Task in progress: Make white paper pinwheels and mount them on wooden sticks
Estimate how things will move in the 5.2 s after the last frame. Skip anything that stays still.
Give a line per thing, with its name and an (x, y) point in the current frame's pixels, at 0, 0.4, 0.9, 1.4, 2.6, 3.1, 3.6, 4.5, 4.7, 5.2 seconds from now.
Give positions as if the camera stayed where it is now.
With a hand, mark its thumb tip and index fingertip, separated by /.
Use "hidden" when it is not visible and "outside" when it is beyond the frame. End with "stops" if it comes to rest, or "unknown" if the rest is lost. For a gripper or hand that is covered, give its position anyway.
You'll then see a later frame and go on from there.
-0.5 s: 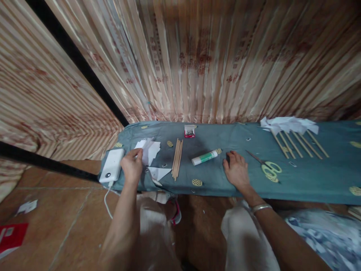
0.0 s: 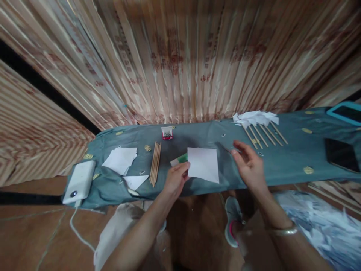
white square paper sheet: (203, 164) (215, 157) (213, 167) (211, 168) (211, 167) (212, 166) (211, 168) (213, 166) (215, 162) (213, 169)
left hand: (193, 163)/(191, 165) (208, 163)/(204, 162) (207, 178)/(210, 173) (202, 172)/(203, 171) (209, 188)/(215, 177) (209, 189)/(215, 177) (201, 187)/(204, 176) (200, 181)/(202, 167) (208, 177)/(214, 165) (208, 176)/(213, 174)
right hand: (232, 151)/(232, 142) (214, 180)/(213, 166) (222, 178)/(218, 179) (219, 169)/(218, 172) (218, 168)/(219, 171) (216, 171)/(218, 165) (226, 174)/(226, 164) (223, 171)/(223, 172) (221, 174)/(220, 173) (225, 178)/(216, 175)

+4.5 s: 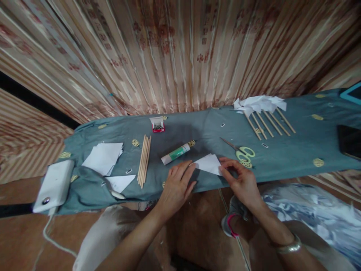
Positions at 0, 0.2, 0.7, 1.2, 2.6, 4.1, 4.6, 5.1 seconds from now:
white square paper sheet: (209, 164) (212, 160) (208, 167) (212, 172) (207, 167) stops
left hand: (194, 181)/(197, 165) (203, 177)/(210, 163) (204, 175)/(209, 172) (205, 178)/(208, 177) (209, 192)/(212, 174) (210, 192)/(212, 173) (195, 191)/(199, 174) (186, 193)/(190, 177)
right hand: (220, 168)/(221, 169) (219, 172)/(217, 171) (223, 177)/(213, 173) (226, 179)/(216, 171) (218, 170)/(221, 175) (215, 171)/(220, 172) (222, 170)/(226, 173) (227, 172)/(225, 168)

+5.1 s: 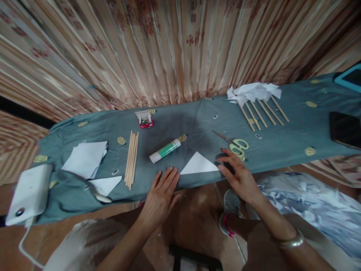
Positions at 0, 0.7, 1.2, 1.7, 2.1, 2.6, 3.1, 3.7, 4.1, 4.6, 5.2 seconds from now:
white square paper sheet: (198, 165) (194, 164) (197, 168) (194, 162) (187, 159) (165, 143) (162, 142) (169, 144) (169, 144) (172, 145) (174, 147)
green-handled scissors: (233, 144) (233, 144) (233, 144) (231, 144) (229, 143) (204, 167) (195, 175) stops
left hand: (178, 191)/(181, 175) (178, 176)/(178, 163) (189, 170)/(188, 174) (188, 165)/(184, 172) (178, 160)/(174, 171) (156, 147)/(156, 156) (154, 147)/(154, 156) (160, 148)/(160, 158) (161, 148)/(160, 158) (164, 149)/(163, 159) (167, 152)/(163, 163)
right hand: (219, 167)/(217, 163) (208, 170)/(209, 173) (214, 170)/(213, 173) (235, 154)/(231, 143) (237, 150)/(234, 144) (207, 180)/(202, 167) (195, 192)/(185, 182) (195, 188)/(186, 178) (195, 189)/(187, 177) stops

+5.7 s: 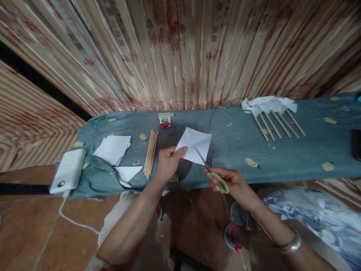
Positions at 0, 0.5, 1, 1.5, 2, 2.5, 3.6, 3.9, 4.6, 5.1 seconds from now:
white square paper sheet: (194, 145) (194, 145) (190, 141) (209, 171) (217, 148) (204, 147) (193, 142) (193, 142) (193, 142) (196, 145)
green-handled scissors: (210, 172) (209, 172) (212, 176) (232, 159) (235, 151) (222, 148) (210, 176) stops
left hand: (187, 147)/(183, 157) (187, 148)/(183, 158) (183, 145)/(181, 152) (204, 167)/(199, 171) (220, 169)/(214, 152) (209, 154)/(205, 151) (195, 148)/(192, 147) (196, 148)/(193, 147) (195, 148)/(192, 147) (198, 154)/(196, 151)
right hand: (210, 180)/(203, 172) (209, 179)/(202, 172) (214, 184)/(204, 179) (226, 172)/(227, 157) (220, 158)/(227, 149) (210, 155)/(216, 147) (210, 187)/(202, 180) stops

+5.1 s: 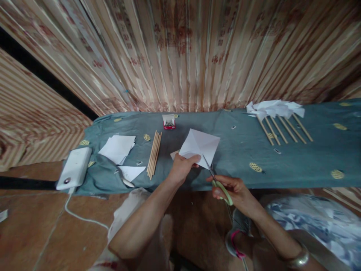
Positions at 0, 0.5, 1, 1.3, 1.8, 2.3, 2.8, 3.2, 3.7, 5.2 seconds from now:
white square paper sheet: (200, 148) (202, 147) (203, 148) (202, 148) (202, 148) (202, 148) (203, 148) (203, 148) (196, 145) (223, 170)
green-handled scissors: (215, 179) (215, 178) (216, 178) (215, 178) (216, 178) (215, 179) (216, 178) (215, 178) (215, 184) (251, 153)
left hand: (202, 156)/(200, 154) (204, 158)/(201, 156) (205, 159)/(201, 156) (205, 159)/(202, 156) (206, 158)/(201, 155) (206, 158)/(202, 155) (206, 158)/(202, 155) (206, 158)/(202, 155) (200, 154)/(197, 151) (221, 174)/(219, 172)
right hand: (212, 189)/(206, 183) (211, 189)/(206, 182) (212, 190)/(207, 181) (212, 189)/(207, 182) (211, 188)/(206, 181) (211, 188)/(205, 181) (211, 188)/(206, 182) (211, 188)/(206, 182) (213, 195)/(208, 189) (237, 160)/(241, 153)

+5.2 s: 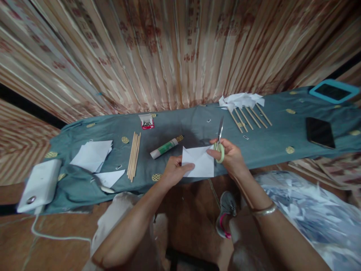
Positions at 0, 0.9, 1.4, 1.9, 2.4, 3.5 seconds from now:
white square paper sheet: (198, 162) (196, 149) (175, 140) (177, 141) (179, 142) (180, 143)
green-handled scissors: (219, 143) (221, 141) (198, 167) (197, 174) stops
left hand: (196, 166)/(196, 165) (196, 153)/(196, 150) (172, 138)/(173, 136) (173, 141)/(175, 138) (174, 142)/(175, 138) (175, 144)/(176, 139)
right hand: (207, 151)/(212, 144) (208, 143)/(213, 140) (198, 174)/(191, 169) (195, 184)/(189, 178) (193, 186)/(191, 179) (190, 185)/(190, 180)

